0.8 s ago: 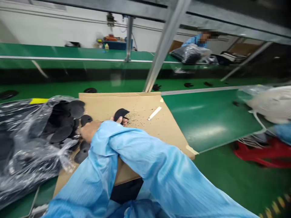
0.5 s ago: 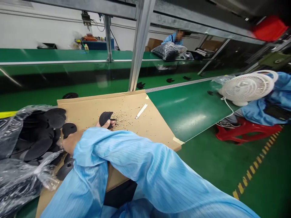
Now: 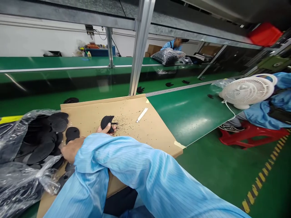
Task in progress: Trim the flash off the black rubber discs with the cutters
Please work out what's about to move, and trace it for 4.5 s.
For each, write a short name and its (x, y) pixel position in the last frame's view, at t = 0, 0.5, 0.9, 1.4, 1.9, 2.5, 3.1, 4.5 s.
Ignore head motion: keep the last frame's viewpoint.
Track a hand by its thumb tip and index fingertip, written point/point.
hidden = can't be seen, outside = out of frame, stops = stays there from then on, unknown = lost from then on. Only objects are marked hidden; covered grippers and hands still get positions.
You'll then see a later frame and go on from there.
stack of black rubber discs: (107, 123) (92, 122) (108, 124) (105, 123) (106, 123) (112, 125) stops
small metal cutters: hidden (101, 114) (121, 121) (120, 121) (119, 120) (121, 120) (120, 119) (117, 125)
right hand: (65, 158)/(68, 157) (90, 117)/(92, 119) (115, 121)/(115, 121) (115, 122)/(115, 122) (115, 121)/(117, 124) (112, 125)/(114, 121) (111, 119)/(114, 121) (114, 125)/(111, 126)

